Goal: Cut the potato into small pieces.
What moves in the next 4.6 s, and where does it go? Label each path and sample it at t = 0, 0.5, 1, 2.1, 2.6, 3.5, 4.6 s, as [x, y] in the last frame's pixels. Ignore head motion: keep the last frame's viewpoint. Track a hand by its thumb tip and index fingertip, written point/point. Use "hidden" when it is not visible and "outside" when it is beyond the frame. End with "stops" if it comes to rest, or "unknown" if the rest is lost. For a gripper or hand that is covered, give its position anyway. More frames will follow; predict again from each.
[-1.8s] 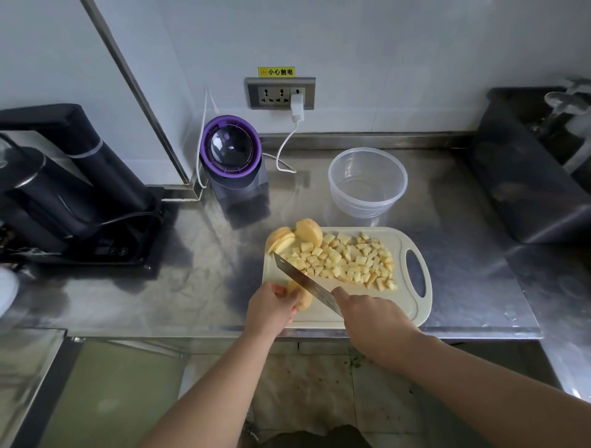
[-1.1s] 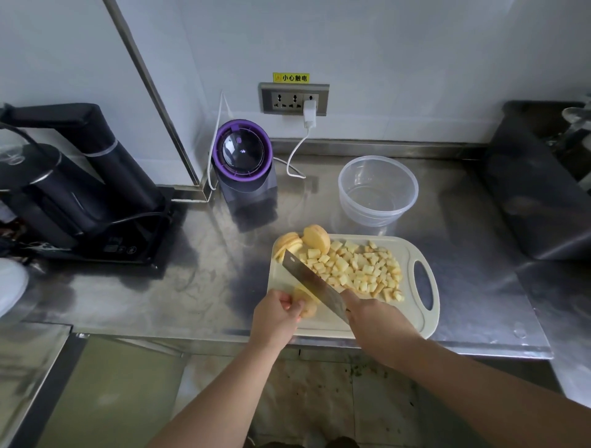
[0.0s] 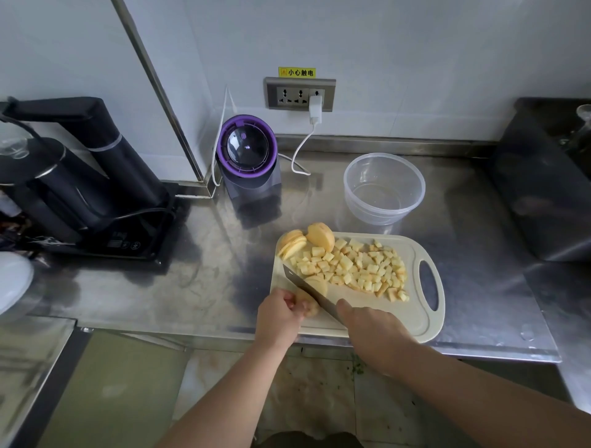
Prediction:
kitchen knife: [316, 294] [315, 291] [310, 294] [310, 294] [310, 291] [304, 299] [306, 300]
right hand: [355, 327]/[337, 305] [357, 325]/[340, 304] [350, 327]/[331, 302] [350, 330]/[331, 302] [348, 328]/[333, 307] [346, 333]/[328, 308] [345, 338]/[328, 312]

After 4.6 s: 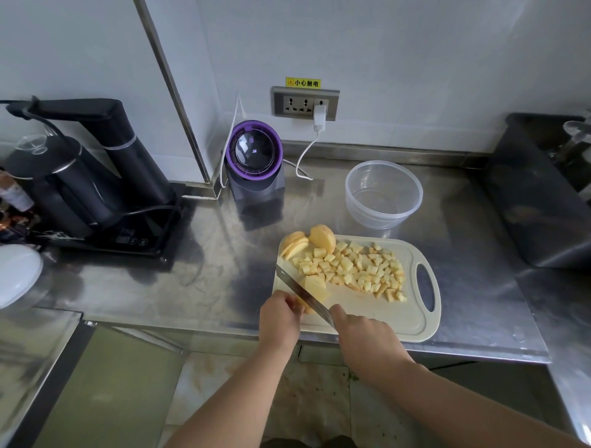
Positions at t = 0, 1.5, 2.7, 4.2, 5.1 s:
kitchen knife: [308, 297] [320, 304] [366, 277] [364, 313] [366, 313]
peeled potato piece: [312, 295] [316, 294] [316, 294] [328, 298] [327, 296]
left hand: [301, 298]/[296, 300] [307, 265]/[321, 285] [309, 301]/[311, 300] [343, 308]/[346, 313] [339, 309]/[346, 314]
right hand: [345, 334]/[330, 309] [351, 328]/[334, 304] [394, 304]/[390, 289] [411, 359]/[389, 337] [409, 357]/[388, 333]

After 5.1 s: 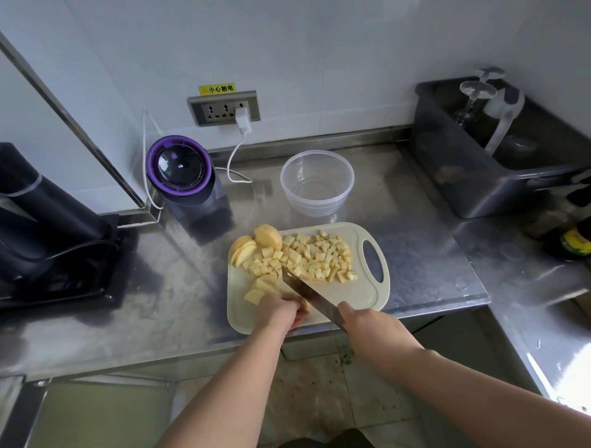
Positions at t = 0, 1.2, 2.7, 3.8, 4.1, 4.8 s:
kitchen knife: [316, 299] [333, 284] [322, 303] [344, 279] [326, 299] [317, 285]
peeled potato piece: [281, 292] [291, 293] [283, 292] [296, 282] [268, 291] [266, 293]
left hand: [295, 302]/[301, 305] [309, 294]/[303, 285] [301, 294]/[295, 289] [315, 282]/[309, 276] [260, 273]/[265, 263] [256, 304]/[255, 289]
right hand: [361, 331]/[340, 313] [372, 311]/[359, 299] [376, 331]/[354, 317] [380, 300]/[372, 291] [364, 307]/[354, 300] [346, 295]/[343, 290]

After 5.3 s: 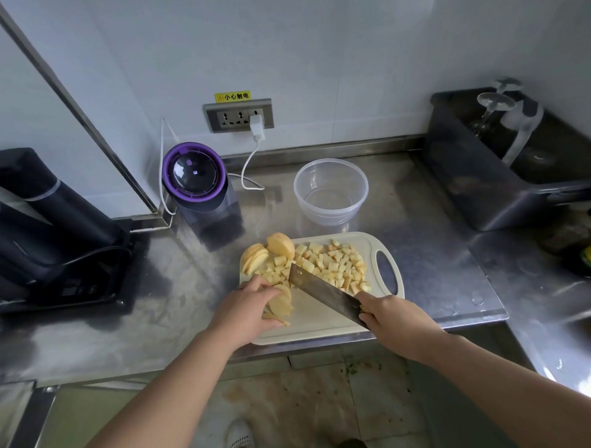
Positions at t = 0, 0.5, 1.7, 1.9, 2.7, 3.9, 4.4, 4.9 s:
kitchen knife: [328, 294] [327, 293] [319, 306] [303, 305] [313, 309] [325, 306] [316, 311] [313, 309]
peeled potato piece: [280, 302] [281, 306] [276, 310] [270, 315] [277, 324] [290, 307] [292, 317] [294, 307]
left hand: [285, 319]/[285, 281] [281, 304]/[286, 293] [278, 323]/[288, 304] [268, 324]/[275, 302] [263, 348]/[264, 331] [287, 306]/[288, 293] [296, 328]/[279, 295] [296, 313]/[292, 308]
right hand: [357, 306]/[352, 298] [357, 305]/[352, 298] [353, 321]/[343, 310] [345, 319]/[331, 308] [351, 324]/[342, 317] [362, 325]/[354, 320] [352, 337]/[341, 329] [350, 337]/[335, 323]

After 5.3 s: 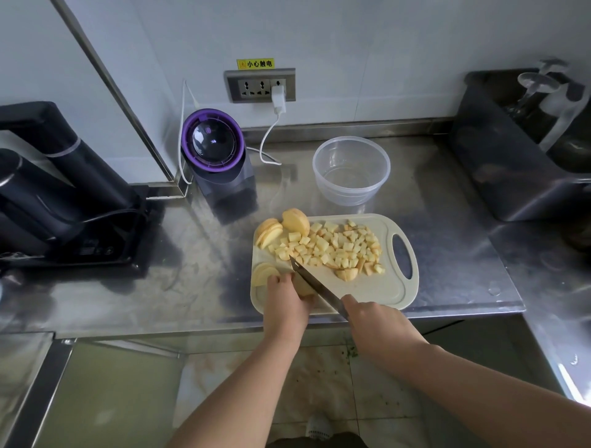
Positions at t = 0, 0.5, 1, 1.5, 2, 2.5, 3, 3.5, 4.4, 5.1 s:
kitchen knife: [321, 289] [321, 288] [319, 288] [315, 281] [309, 286] [310, 288] [320, 286] [313, 290] [309, 296] [337, 269]
left hand: [312, 287]/[296, 273] [297, 289]/[300, 286] [296, 283]/[295, 279] [296, 282]/[293, 283] [296, 282]/[297, 284] [294, 283]/[297, 283] [298, 281]/[297, 281] [296, 285]/[299, 284] [297, 285]/[299, 284] [298, 279]/[298, 264]
right hand: [363, 324]/[345, 307] [363, 318]/[344, 298] [363, 317]/[343, 299] [363, 310]/[343, 295] [361, 321]/[340, 305] [357, 322]/[336, 302] [366, 317]/[346, 299] [359, 325]/[336, 303] [357, 329]/[334, 302] [372, 295]/[363, 282]

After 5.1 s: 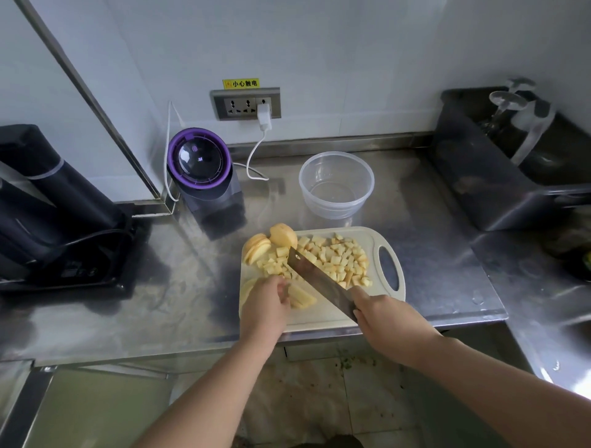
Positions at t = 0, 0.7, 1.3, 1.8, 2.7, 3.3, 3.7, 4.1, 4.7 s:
kitchen knife: [324, 284] [333, 286] [320, 305] [319, 303] [308, 308] [318, 297] [307, 313] [307, 314] [322, 297]
peeled potato piece: [299, 295] [299, 301] [296, 302] [295, 302] [295, 306] [295, 308] [289, 311] [292, 313] [299, 303]
left hand: [287, 295]/[286, 280] [301, 307]/[296, 285] [300, 307]/[288, 293] [303, 307]/[289, 292] [294, 304]/[290, 297] [296, 307]/[291, 295] [288, 309]/[282, 302] [290, 305]/[283, 300] [294, 303]/[290, 296]
right hand: [359, 309]/[350, 297] [368, 311]/[360, 300] [360, 338]/[342, 320] [360, 336]/[342, 318] [358, 340]/[334, 320] [359, 324]/[345, 312] [356, 341]/[334, 324] [356, 342]/[332, 320] [362, 316]/[345, 300]

